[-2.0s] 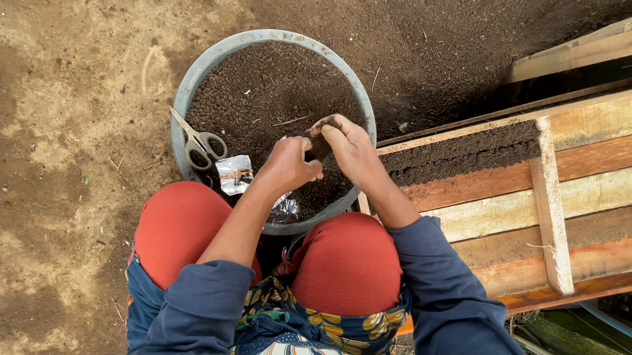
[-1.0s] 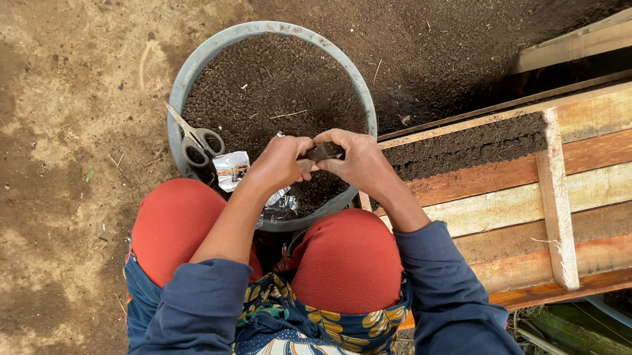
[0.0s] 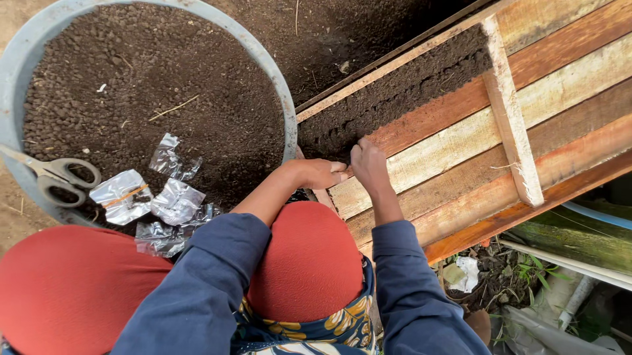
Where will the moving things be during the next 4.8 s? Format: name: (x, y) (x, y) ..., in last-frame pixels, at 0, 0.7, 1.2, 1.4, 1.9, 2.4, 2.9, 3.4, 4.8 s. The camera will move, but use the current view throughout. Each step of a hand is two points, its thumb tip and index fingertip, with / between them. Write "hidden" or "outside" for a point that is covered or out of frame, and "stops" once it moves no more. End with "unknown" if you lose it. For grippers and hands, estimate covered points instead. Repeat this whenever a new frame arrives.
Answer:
small clear plastic seedling bag: (168, 155) (172, 148) (185, 168) (193, 155) (179, 164) (156, 155) (149, 144) (122, 174) (94, 240)
thin pale twig: (174, 107) (174, 107) (174, 107) (174, 107) (174, 107) (167, 89) hidden hidden hidden
left hand: (348, 175)/(348, 167) (176, 164)/(160, 165) (167, 161)/(167, 153) (165, 150)/(177, 159) (161, 160)/(171, 172) (123, 148)/(145, 147) (110, 142)/(130, 134) (84, 198)/(99, 180) (65, 283)/(80, 251)
right hand: (356, 150)/(356, 153) (232, 187)/(202, 133) (169, 163)/(168, 141) (173, 146)/(174, 138) (150, 177)/(154, 173) (184, 100)/(182, 94) (406, 215)/(415, 205) (354, 318)/(365, 311) (195, 292)/(187, 294)

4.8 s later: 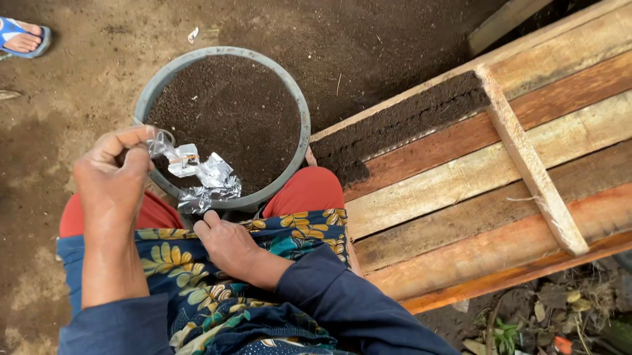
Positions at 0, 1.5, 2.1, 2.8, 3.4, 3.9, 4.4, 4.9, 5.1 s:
small clear plastic seedling bag: (160, 144) (180, 128) (173, 141) (229, 144) (225, 132) (242, 142) (229, 140) (347, 139) (386, 164)
left hand: (138, 150)/(151, 132) (169, 129)/(180, 116) (164, 139)/(179, 133) (225, 142)/(235, 140) (229, 142)/(233, 132) (240, 145)/(244, 136) (237, 156)/(240, 151) (314, 151)/(321, 149) (380, 201)/(381, 188)
right hand: (209, 237)/(202, 233) (218, 220)/(212, 214) (206, 178)/(208, 178) (236, 109)/(244, 105) (227, 99)/(225, 106) (230, 151)/(213, 105) (231, 147)/(225, 128) (348, 152)/(349, 136) (384, 170)/(389, 165)

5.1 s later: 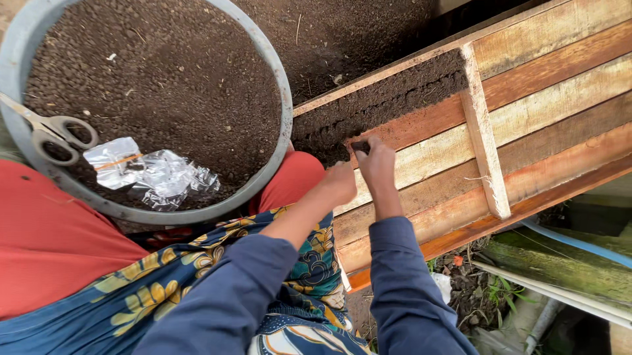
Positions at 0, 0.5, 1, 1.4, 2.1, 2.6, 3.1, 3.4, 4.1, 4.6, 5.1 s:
small clear plastic seedling bag: (360, 147) (350, 146) (339, 155) stops
small clear plastic seedling bag: hidden (203, 179) (200, 168) (197, 156) (195, 154) (189, 153) (190, 137) (205, 140) (186, 134) (182, 138) (364, 137)
left hand: (351, 183)/(348, 167) (339, 180)/(340, 173) (189, 175)/(173, 176) (178, 165)/(177, 164) (170, 145)/(172, 153) (160, 147)/(146, 168) (162, 141)/(176, 136) (182, 147)/(191, 138) (179, 146)/(182, 125) (174, 153)/(176, 130) (293, 162)/(301, 160)
right hand: (355, 151)/(361, 146) (345, 143)/(346, 150) (207, 175)/(199, 146) (188, 164)/(191, 158) (169, 152)/(172, 142) (153, 175)/(155, 169) (183, 128)/(178, 111) (173, 65)/(167, 68) (171, 150)/(143, 111) (172, 154)/(155, 122) (357, 144)/(362, 127)

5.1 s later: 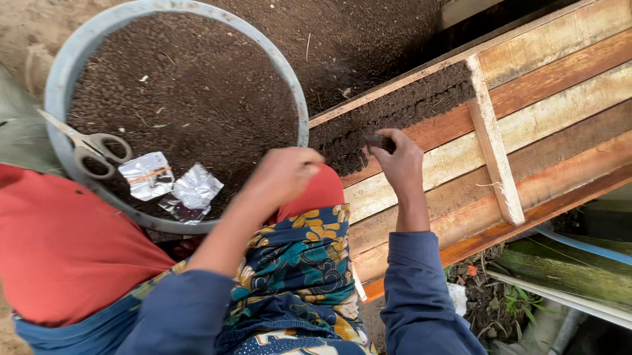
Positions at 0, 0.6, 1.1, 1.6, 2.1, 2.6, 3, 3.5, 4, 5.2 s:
small clear plastic seedling bag: (378, 143) (368, 158) (362, 159) stops
small clear plastic seedling bag: (186, 208) (186, 208) (186, 208) (210, 182) (207, 167) (206, 168) (184, 164) (152, 160) (192, 156) (181, 149)
left hand: (313, 168)/(320, 165) (364, 184)/(364, 186) (191, 208)/(181, 185) (198, 171)/(190, 174) (211, 153)/(213, 150) (208, 148)/(206, 147) (172, 139)/(188, 137) (152, 142)/(168, 143) (204, 152)/(213, 143) (188, 135)/(194, 117)
right hand: (372, 150)/(377, 134) (371, 156)/(374, 159) (236, 192)/(220, 147) (241, 179)/(238, 155) (217, 160)/(219, 145) (207, 158)/(214, 137) (208, 158)/(215, 152) (171, 126)/(162, 79) (208, 75)/(202, 82) (198, 164)/(176, 116)

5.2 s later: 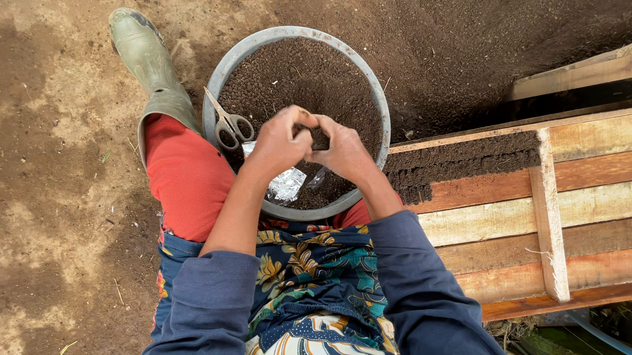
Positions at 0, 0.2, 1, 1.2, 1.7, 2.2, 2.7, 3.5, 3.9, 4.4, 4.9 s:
small clear plastic seedling bag: (314, 139) (314, 141) (317, 141) (316, 144) (326, 150) (450, 190) (428, 196) stops
small clear plastic seedling bag: (317, 178) (317, 178) (317, 178) (317, 178) (317, 178) (317, 178) (317, 178) (322, 175) (319, 165) (294, 161) (319, 155)
left hand: (304, 132)/(312, 119) (303, 152)/(308, 133) (331, 159)/(326, 143) (328, 158)/(324, 139) (321, 164)/(322, 144) (412, 205)/(427, 191) (421, 217)/(423, 219) (318, 163)/(318, 159) (310, 149)/(318, 150) (288, 152)/(295, 157) (316, 161)/(322, 160)
right hand: (307, 155)/(303, 114) (315, 155)/(309, 130) (328, 154)/(331, 135) (350, 104)/(347, 112) (325, 166)/(320, 145) (445, 194)/(450, 187) (433, 193)/(436, 194) (327, 165)/(331, 151) (322, 167)/(328, 161) (297, 169)/(316, 120) (345, 108)/(334, 110)

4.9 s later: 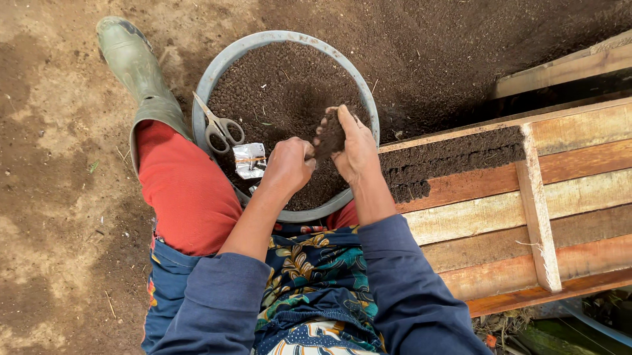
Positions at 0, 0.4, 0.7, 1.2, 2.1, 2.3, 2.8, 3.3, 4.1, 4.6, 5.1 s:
small clear plastic seedling bag: (312, 155) (313, 150) (313, 153) (314, 152) (433, 194) (419, 194) (431, 191) stops
small clear plastic seedling bag: hidden hidden hidden hidden (257, 194) (257, 194) (268, 190) (279, 187) (293, 175) (280, 160) (304, 159)
left hand: (310, 160)/(315, 159) (314, 162)/(309, 147) (313, 162)/(312, 145) (296, 160)/(302, 130) (410, 219)/(420, 205) (411, 210)/(419, 202) (309, 173)/(316, 171) (272, 185)/(272, 181) (290, 165)/(294, 153) (269, 153)/(276, 162) (300, 162)/(305, 152)
right hand: (337, 107)/(326, 109) (329, 115)/(318, 122) (328, 144)/(311, 131) (314, 164)/(314, 133) (430, 198)/(434, 194) (430, 190)/(430, 194) (354, 183)/(365, 153) (299, 161)/(304, 157) (296, 166)/(296, 162) (281, 144)/(288, 108) (331, 108)/(324, 108)

